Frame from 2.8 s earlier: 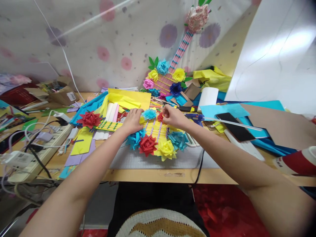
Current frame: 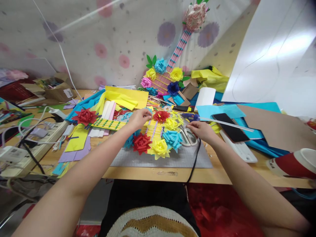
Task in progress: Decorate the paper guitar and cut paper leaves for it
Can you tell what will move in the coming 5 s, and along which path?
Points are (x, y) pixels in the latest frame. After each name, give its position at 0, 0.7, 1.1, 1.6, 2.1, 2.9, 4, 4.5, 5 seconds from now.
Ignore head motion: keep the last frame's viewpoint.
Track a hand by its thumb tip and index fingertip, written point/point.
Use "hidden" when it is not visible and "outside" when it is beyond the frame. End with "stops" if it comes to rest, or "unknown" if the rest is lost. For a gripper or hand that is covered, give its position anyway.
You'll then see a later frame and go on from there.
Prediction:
blue hot glue gun: (193, 118) (193, 119) (192, 117) (193, 108) (195, 110) (171, 114) (193, 104) (192, 116) (190, 116)
left hand: (151, 118)/(151, 117) (150, 126)/(149, 126) (150, 123)/(149, 123) (148, 122)/(149, 117) (150, 121)/(149, 113) (151, 123)/(149, 112) (151, 117)/(146, 109) (147, 117)/(142, 110) (144, 118)/(139, 109)
right hand: (187, 127)/(188, 130) (190, 125)/(195, 124) (188, 122)/(192, 122) (188, 112)/(191, 117) (189, 113)/(190, 120) (169, 119)/(173, 121) (188, 109)/(188, 114) (186, 119)/(191, 118) (183, 124)/(187, 125)

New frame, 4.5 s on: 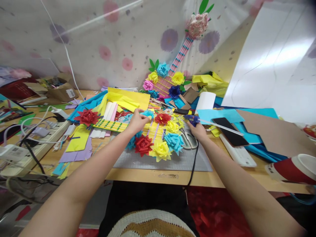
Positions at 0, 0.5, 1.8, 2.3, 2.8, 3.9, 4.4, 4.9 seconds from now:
left hand: (149, 119)/(144, 112) (146, 120)/(141, 111) (139, 126)/(143, 120) (138, 123)/(140, 124) (137, 121)/(139, 122) (138, 123)/(139, 121) (141, 125)/(141, 117) (141, 124)/(140, 115)
right hand: (187, 122)/(192, 121) (184, 127)/(188, 128) (148, 123)/(147, 122) (148, 124)/(146, 123) (145, 123)/(143, 123) (142, 124)/(141, 122) (142, 125)/(142, 119) (142, 124)/(142, 119)

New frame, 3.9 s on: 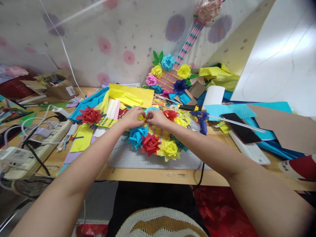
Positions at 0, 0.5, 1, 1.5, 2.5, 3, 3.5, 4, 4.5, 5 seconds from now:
blue hot glue gun: (201, 117) (201, 117) (201, 117) (201, 117) (201, 117) (201, 117) (201, 117) (201, 117) (201, 116) (209, 105)
left hand: (143, 121)/(145, 118) (146, 123)/(146, 115) (147, 122)/(145, 112) (144, 121)/(146, 111) (137, 115)/(136, 115) (153, 123)/(153, 122) (149, 120)/(149, 117) (149, 117)/(146, 113) (157, 116)/(153, 112) (162, 118)/(156, 112)
right hand: (147, 121)/(147, 120) (147, 122)/(147, 117) (147, 121)/(148, 116) (146, 123)/(148, 118) (158, 127)/(156, 124) (157, 125)/(156, 124) (159, 123)/(156, 120) (174, 116)/(175, 118) (198, 121)/(203, 122) (203, 111)/(203, 112)

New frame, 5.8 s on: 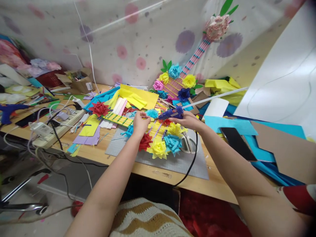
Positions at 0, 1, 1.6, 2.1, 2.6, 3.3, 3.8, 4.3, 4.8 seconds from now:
blue hot glue gun: (172, 114) (170, 113) (169, 111) (194, 110) (196, 117) (197, 126) stops
left hand: (149, 119)/(145, 115) (149, 119)/(145, 115) (149, 118)/(145, 114) (136, 111)/(130, 108) (136, 112)/(130, 108) (134, 117)/(130, 111) (137, 118)/(133, 112) (139, 118)/(136, 113) (139, 110)/(139, 113)
right hand: (170, 120)/(175, 123) (168, 119)/(171, 118) (167, 118)/(171, 118) (188, 113)/(189, 117) unknown

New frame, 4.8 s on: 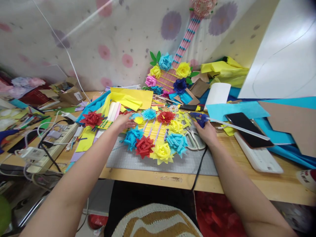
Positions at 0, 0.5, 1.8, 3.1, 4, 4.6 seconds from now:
blue hot glue gun: (200, 118) (200, 119) (200, 118) (200, 118) (178, 121) (172, 121)
left hand: (133, 113)/(134, 116) (131, 112)/(129, 114) (134, 111)/(134, 113) (151, 129)/(152, 124) (149, 126)/(149, 126) (150, 126)/(149, 127)
right hand: (195, 122)/(200, 121) (195, 122)/(200, 122) (195, 122)/(200, 121) (195, 122)/(200, 121) (176, 126)/(175, 124) (170, 127)/(170, 124)

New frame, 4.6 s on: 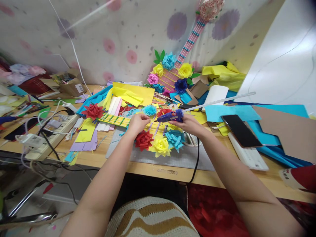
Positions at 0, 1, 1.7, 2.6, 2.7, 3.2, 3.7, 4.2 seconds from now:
blue hot glue gun: (172, 117) (200, 110) (202, 117) (199, 118) stops
left hand: (150, 121)/(150, 121) (141, 115)/(140, 113) (139, 115)/(137, 116) (147, 117)/(143, 106) (148, 118)/(145, 105) (148, 117)/(144, 101) (142, 119)/(140, 105) (146, 118)/(146, 111)
right hand: (170, 122)/(170, 120) (192, 113)/(193, 118) (196, 119)/(199, 121) (175, 126)/(178, 129) (162, 121)/(164, 123) (150, 116)/(150, 119) (153, 117)/(153, 118) (153, 118)/(152, 120)

